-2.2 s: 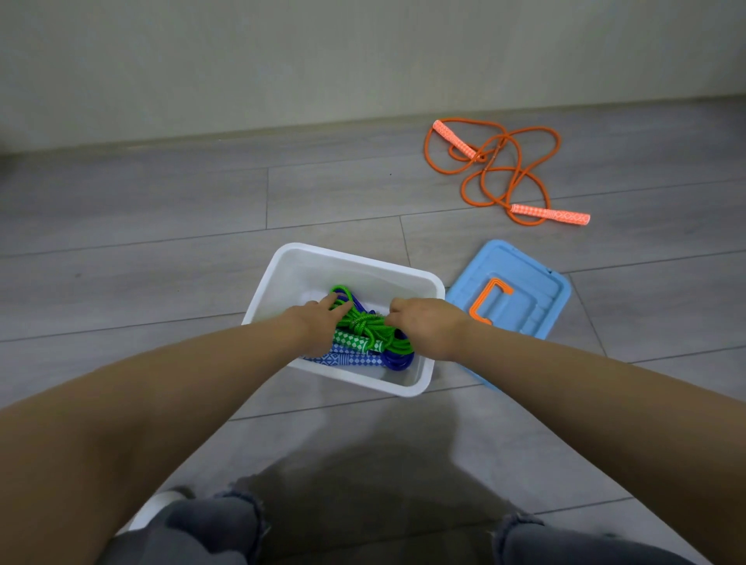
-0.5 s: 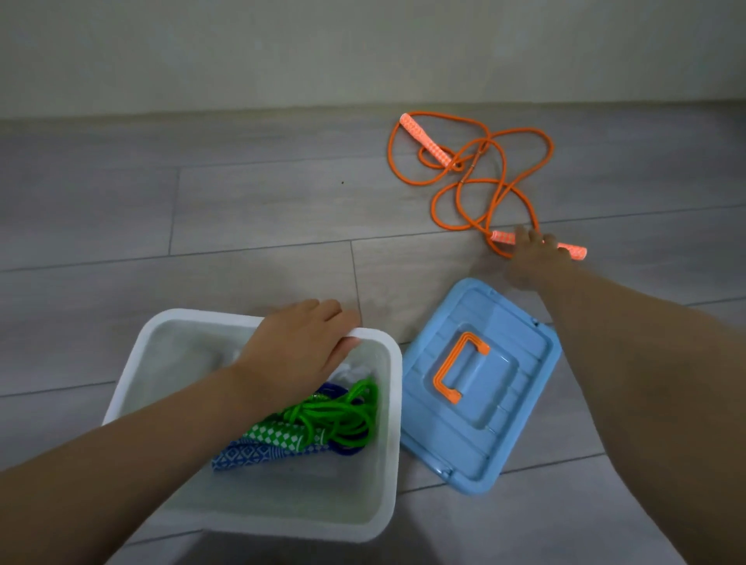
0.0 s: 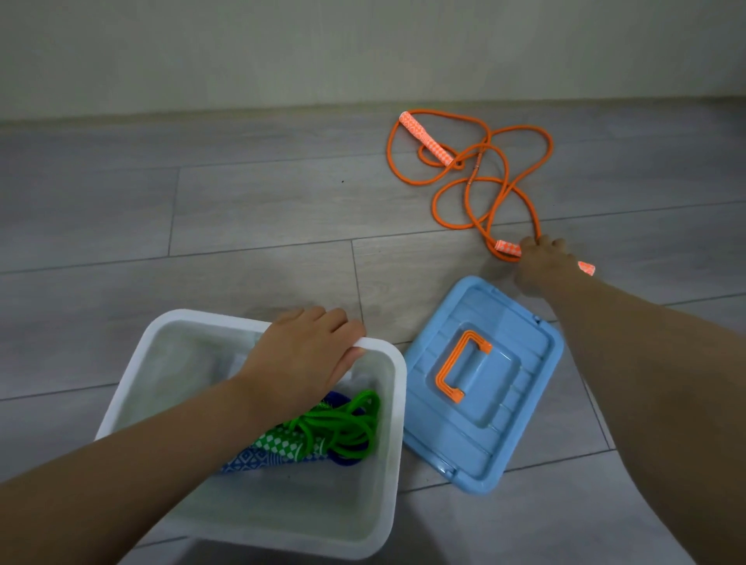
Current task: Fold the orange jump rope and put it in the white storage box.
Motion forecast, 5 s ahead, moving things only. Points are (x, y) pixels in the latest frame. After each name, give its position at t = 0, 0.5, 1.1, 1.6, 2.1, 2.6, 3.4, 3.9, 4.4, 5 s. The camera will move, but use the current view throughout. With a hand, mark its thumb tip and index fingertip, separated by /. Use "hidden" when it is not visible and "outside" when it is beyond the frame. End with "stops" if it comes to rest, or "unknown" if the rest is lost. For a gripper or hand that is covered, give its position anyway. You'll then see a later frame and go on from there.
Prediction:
orange jump rope: (478, 183) (474, 179) (402, 314) hidden hidden hidden hidden hidden hidden hidden
left hand: (359, 343)/(352, 344) (358, 345)/(355, 342) (192, 285)/(260, 316) unknown
right hand: (527, 270)/(532, 248) (493, 262)/(501, 251) (272, 472)/(252, 428) unknown

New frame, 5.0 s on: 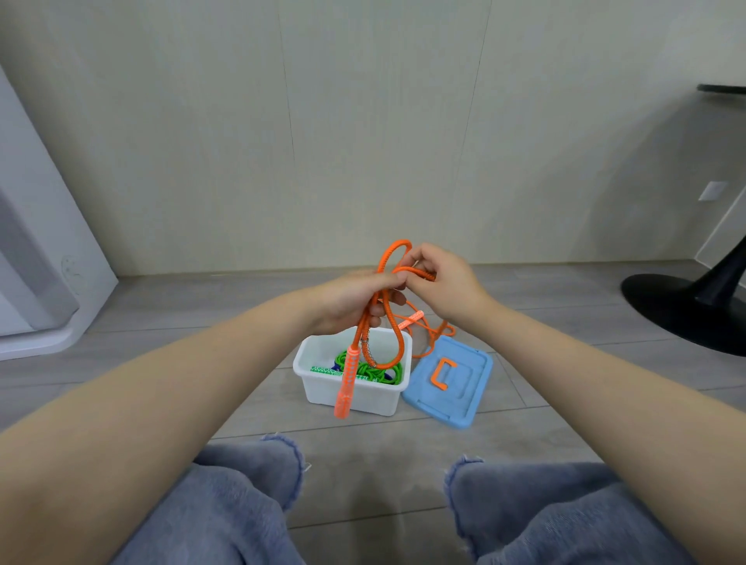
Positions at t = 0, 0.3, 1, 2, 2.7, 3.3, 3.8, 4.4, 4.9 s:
orange jump rope: (375, 303) (375, 305) (344, 287) (346, 283) (358, 286) (326, 272) (307, 285) (340, 294) (358, 306)
left hand: (407, 277)/(405, 290) (401, 269)/(390, 289) (350, 252)/(360, 272) (355, 244)/(360, 262) (385, 265)/(378, 271) (330, 230)/(334, 240) (312, 241)/(316, 251) (355, 250)/(348, 259) (379, 263)/(383, 284)
right hand: (401, 274)/(402, 271) (409, 280)/(415, 272) (472, 251)/(459, 260) (401, 259)/(391, 260) (377, 305)/(386, 295) (443, 368)/(439, 369) (476, 298)/(462, 298) (399, 249)/(393, 245) (385, 281)/(391, 276)

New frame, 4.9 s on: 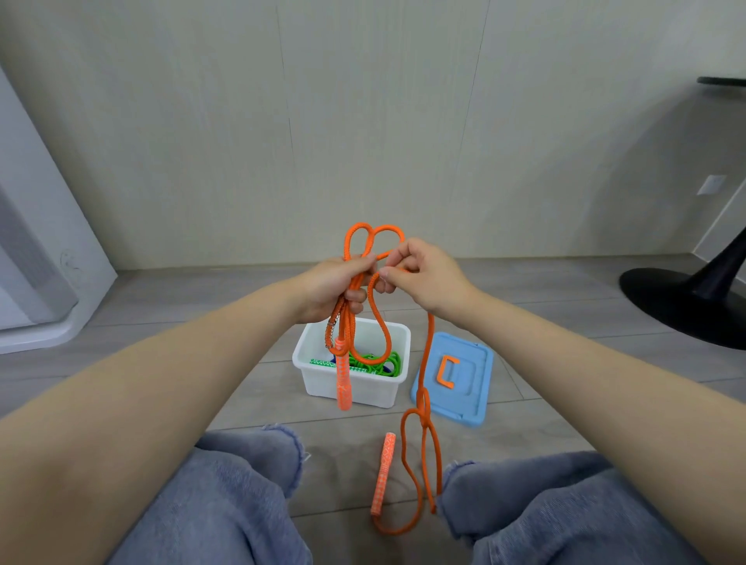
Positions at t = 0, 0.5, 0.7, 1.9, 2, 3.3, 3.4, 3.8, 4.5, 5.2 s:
orange jump rope: (357, 297) (357, 300) (347, 285) (326, 293) (314, 293) (336, 269) (336, 272) (343, 279) (343, 267) (325, 282)
left hand: (377, 254)/(381, 275) (387, 279)/(374, 283) (366, 250)/(371, 264) (341, 251)/(346, 267) (329, 253)/(334, 268) (353, 223)/(358, 239) (354, 227)/(354, 242) (373, 243)/(361, 251) (353, 224)/(353, 242) (353, 252)/(342, 255)
right hand: (383, 272)/(389, 267) (396, 288)/(407, 264) (406, 330)/(400, 320) (459, 266)/(448, 266) (481, 252)/(473, 251) (393, 317)/(388, 324) (395, 293)/(394, 296) (369, 295)/(366, 299) (390, 340)/(391, 355) (413, 277)/(414, 280)

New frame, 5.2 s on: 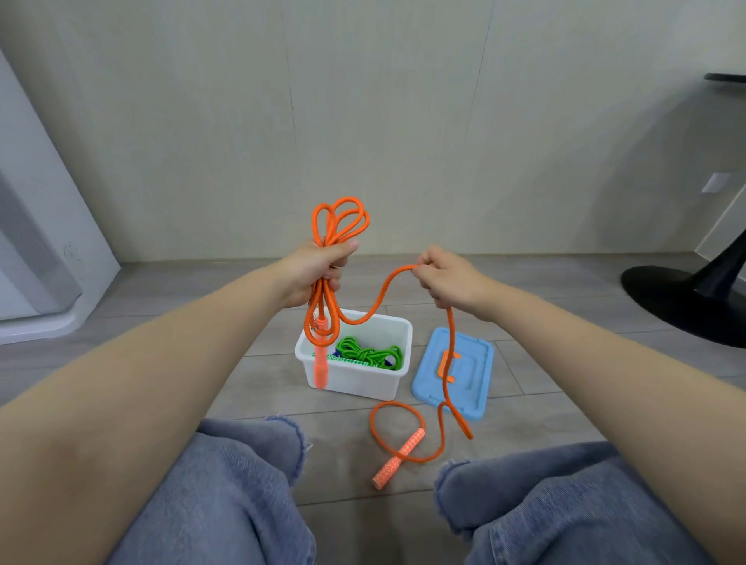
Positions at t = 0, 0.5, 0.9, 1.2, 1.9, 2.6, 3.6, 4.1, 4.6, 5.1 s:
orange jump rope: (330, 274) (354, 297) (343, 310) (301, 307) (357, 288) (336, 271) (338, 280) (357, 279) (363, 287) (321, 282)
left hand: (358, 245)/(346, 248) (388, 259)/(386, 284) (382, 302)/(366, 300) (338, 283)/(322, 299) (388, 255)/(370, 269) (350, 241)/(349, 248) (364, 251)/(360, 258) (380, 258)/(382, 264) (396, 280)/(394, 290) (345, 255)/(337, 266)
right hand: (417, 270)/(418, 273) (382, 283)/(382, 291) (389, 285)/(414, 308) (440, 306)/(433, 319) (373, 288)/(384, 307) (408, 357)/(411, 363) (401, 263)/(392, 273) (407, 270)/(400, 284) (399, 271)/(398, 290) (435, 299)/(427, 313)

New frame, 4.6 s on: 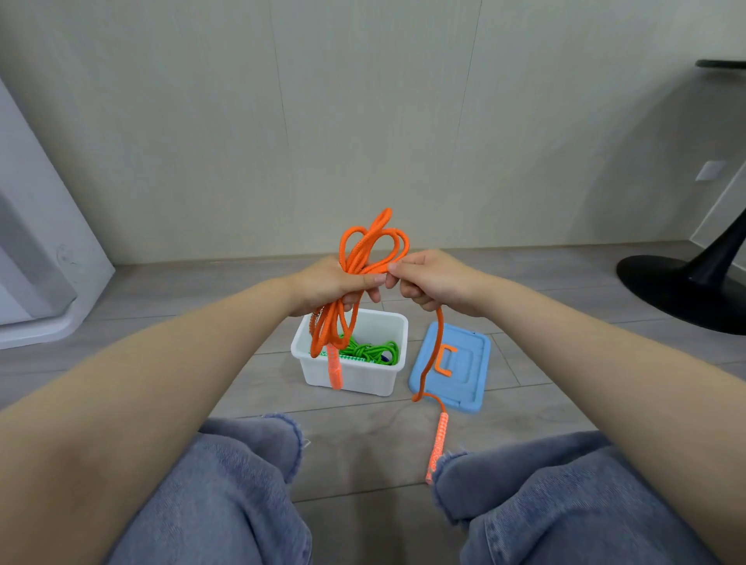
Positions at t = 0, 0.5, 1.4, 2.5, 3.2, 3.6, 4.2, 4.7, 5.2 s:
orange jump rope: (353, 283) (312, 279) (349, 276) (357, 289) (358, 296) (345, 270) (410, 341) (399, 311) (400, 297)
left hand: (386, 275)/(384, 284) (336, 251)/(327, 262) (369, 256)/(361, 269) (385, 264)/(392, 277) (385, 289)/(387, 289) (375, 266)/(362, 256) (390, 340)/(398, 324) (380, 312)/(385, 290) (383, 301)/(387, 280)
right hand: (389, 266)/(389, 284) (426, 293)/(419, 307) (379, 320)/(385, 322) (388, 260)/(391, 273) (383, 273)/(390, 286) (402, 298)/(394, 330) (411, 277)/(420, 289) (391, 343)/(388, 295) (402, 317)/(400, 300)

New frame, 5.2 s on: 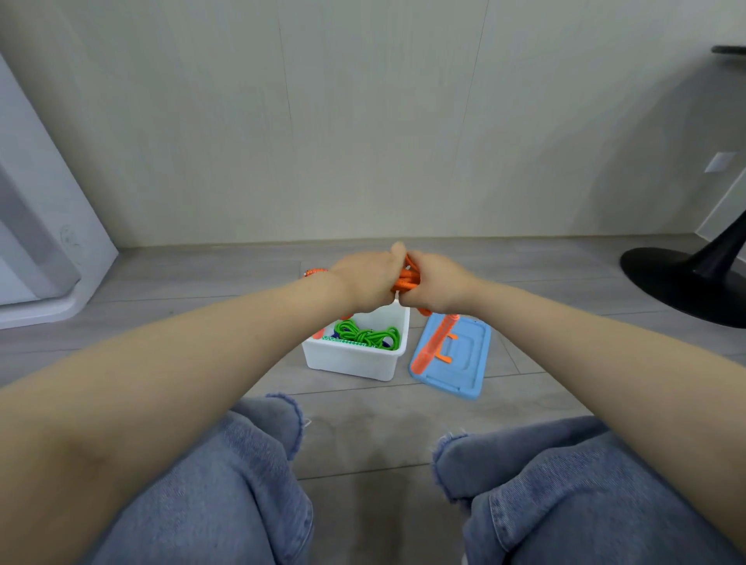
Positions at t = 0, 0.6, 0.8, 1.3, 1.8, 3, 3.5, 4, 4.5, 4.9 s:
orange jump rope: (403, 280) (388, 276) (382, 281) (371, 260) (420, 307) (365, 304) (383, 274) (389, 248) (389, 241) (395, 237)
left hand: (386, 284)/(391, 263) (385, 289)/(382, 290) (368, 287)/(365, 286) (362, 269)/(357, 270) (403, 306)/(397, 295) (377, 294)/(378, 297) (398, 290)/(403, 286) (395, 250)/(400, 249) (399, 237)/(405, 233) (401, 235)/(407, 225)
right hand: (404, 300)/(403, 282) (396, 279)/(400, 261) (385, 288)/(393, 281) (363, 301)/(360, 326) (427, 325)/(424, 326) (386, 278)/(381, 293) (406, 309)/(392, 318) (398, 259)/(400, 261) (377, 293)/(393, 247) (399, 272)/(400, 245)

